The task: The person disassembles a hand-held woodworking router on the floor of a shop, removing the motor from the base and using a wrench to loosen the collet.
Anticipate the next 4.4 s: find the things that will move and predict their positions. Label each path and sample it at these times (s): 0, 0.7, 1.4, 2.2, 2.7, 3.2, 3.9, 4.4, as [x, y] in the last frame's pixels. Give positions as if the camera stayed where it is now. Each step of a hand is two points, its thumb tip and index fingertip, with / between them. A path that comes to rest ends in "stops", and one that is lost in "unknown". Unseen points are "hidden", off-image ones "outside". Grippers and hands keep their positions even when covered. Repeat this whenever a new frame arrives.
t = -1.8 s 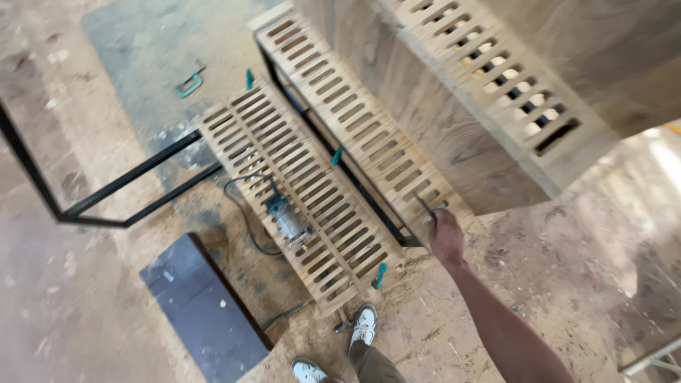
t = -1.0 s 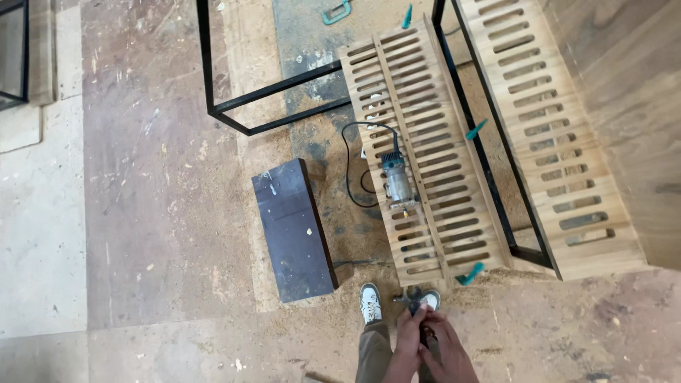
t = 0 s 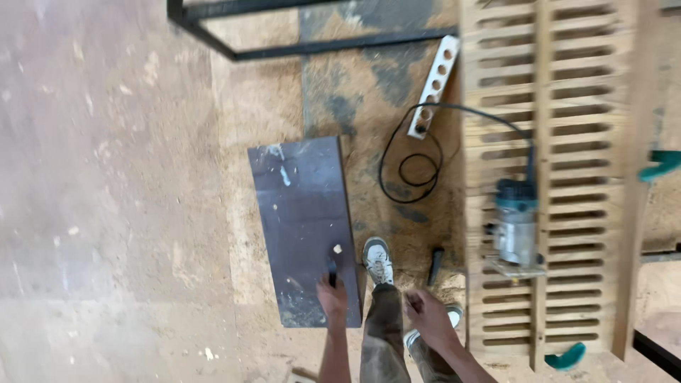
larger black open-end wrench: [332, 273] [312, 225] stops
smaller black open-end wrench: [332, 276] [309, 228] [308, 231] [308, 231] [308, 231] hidden hidden hidden
yellow router bit: [413, 303] [325, 233] [319, 231] stops
white power strip: [434, 87] [434, 87] [434, 87] [433, 103] [460, 133] [444, 104] [445, 120] [436, 125]
black power cord with plug: [410, 160] [410, 160] [432, 136] [426, 146] [458, 192] [490, 89] [445, 179] [418, 171]
left hand: [338, 274]/[335, 273] [314, 243]/[306, 232] [312, 246]/[306, 236] [316, 261]/[306, 257] [428, 146]/[432, 162] [430, 144]/[405, 129] [454, 125]/[435, 143] [414, 138]/[406, 137]
right hand: [405, 306]/[403, 297] [329, 237]/[330, 231] [426, 150]/[432, 143] [435, 154]/[427, 162] [474, 216]/[462, 235] [437, 248]/[436, 240] [465, 195]/[467, 189] [420, 164]/[424, 176]

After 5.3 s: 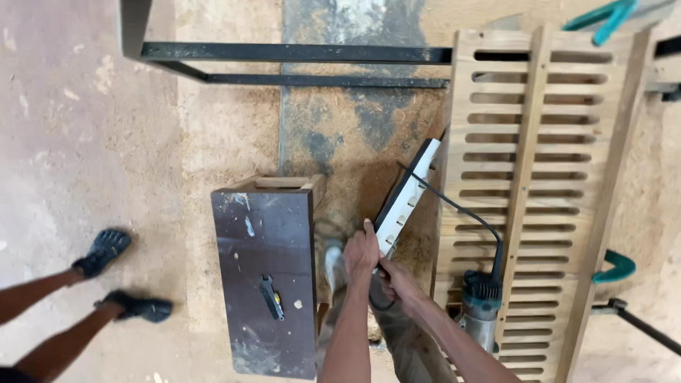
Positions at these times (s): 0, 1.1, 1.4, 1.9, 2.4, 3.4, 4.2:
white power strip: [405, 198] [404, 178] [398, 171] [398, 177] [397, 187] [369, 179] [377, 188]
black power cord with plug: [381, 274] [378, 261] [377, 251] [371, 261] [369, 268] [430, 304] [409, 206]
left hand: [367, 218]/[376, 246] [373, 228]/[373, 229] [372, 217]/[374, 222] [376, 227]/[374, 222] [380, 234]/[378, 231] [376, 212]/[364, 212] [319, 328]/[325, 323]
right hand: [379, 257]/[387, 276] [378, 248]/[374, 258] [379, 243]/[381, 259] [377, 252]/[382, 265] [378, 256]/[383, 277] [422, 312]/[418, 318] [474, 281]/[488, 272]

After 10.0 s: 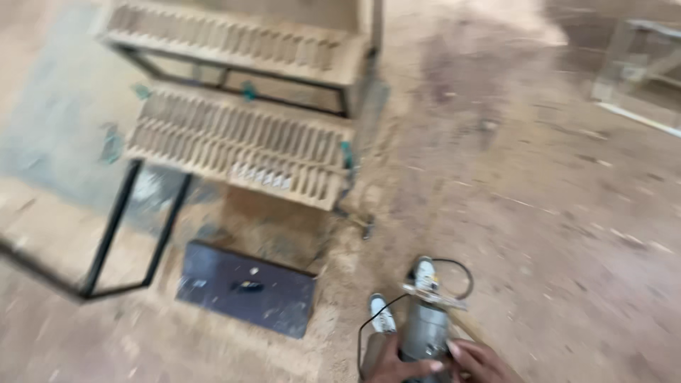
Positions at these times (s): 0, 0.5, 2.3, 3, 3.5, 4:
teal and silver trim router motor: [426, 335] [417, 280] [392, 237] stops
clear plastic router base: [432, 300] [419, 268] hidden [448, 213] stops
larger black open-end wrench: [247, 286] [247, 286] [239, 296] [238, 309] hidden hidden
smaller black open-end wrench: hidden hidden [237, 297] [236, 311] hidden hidden
left hand: [437, 361]/[424, 337] [417, 276]/[395, 261] [241, 295]/[237, 303] [246, 307]/[231, 317] unknown
right hand: [448, 343]/[445, 357] [431, 270]/[425, 271] unknown

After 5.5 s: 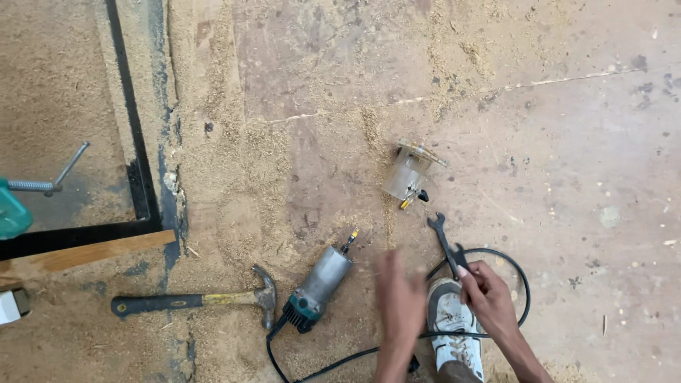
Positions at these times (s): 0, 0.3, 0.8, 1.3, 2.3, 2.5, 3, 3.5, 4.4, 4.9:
teal and silver trim router motor: [318, 287] [326, 272] [335, 276] [341, 275] stops
larger black open-end wrench: [445, 243] [445, 240] [445, 240] [445, 240] [443, 233] [432, 240] [383, 265] [343, 264] [329, 268] [334, 262]
smaller black open-end wrench: [463, 265] [414, 268] [374, 258] [372, 265] [372, 274] [372, 274] [372, 274] [372, 274] [363, 270] [371, 269]
left hand: [420, 269]/[405, 244] [339, 285]/[315, 265] [346, 293]/[323, 264] [350, 292]/[327, 260] [346, 296]/[325, 264] [345, 296]/[324, 264] [352, 291]/[327, 265] [349, 292]/[328, 268] [353, 290]/[327, 270] [353, 287]/[328, 269]
right hand: [460, 271]/[459, 281] [419, 280]/[412, 273] [363, 266]/[360, 251] [382, 265]/[384, 278] [436, 252]/[448, 235] [437, 256]/[446, 249] [407, 275]/[404, 273] [392, 267]/[387, 275] [352, 297]/[370, 286] [362, 283]/[374, 275]

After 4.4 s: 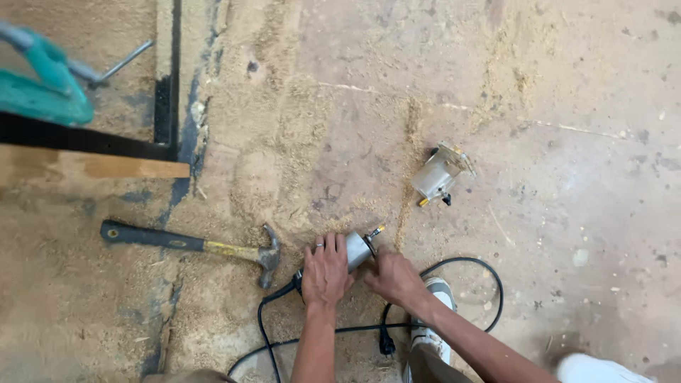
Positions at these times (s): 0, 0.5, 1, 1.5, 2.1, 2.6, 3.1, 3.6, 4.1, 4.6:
teal and silver trim router motor: [350, 253] [351, 253] [350, 252] [360, 282] [349, 257] stops
larger black open-end wrench: [372, 250] [371, 244] [373, 237] [384, 244] [398, 253] [370, 255] [437, 238] stops
smaller black open-end wrench: [371, 256] [374, 257] [372, 253] [381, 259] [391, 266] [383, 264] [387, 266] [389, 260] [373, 247] [381, 243]
left hand: [356, 273]/[339, 249] [357, 270]/[339, 247] [358, 270]/[340, 246] [354, 295]/[345, 262] [355, 276]/[338, 246] [360, 272]/[339, 247] [356, 276]/[338, 249] [355, 277]/[341, 250] stops
right hand: [358, 280]/[376, 273] [364, 268]/[376, 264] [370, 261]/[375, 262] [377, 307]/[387, 278] [395, 278]/[409, 280] [386, 260]/[392, 275] [388, 281]/[396, 269] [384, 271]/[379, 248] [378, 252]/[381, 249] [388, 252]/[388, 250]

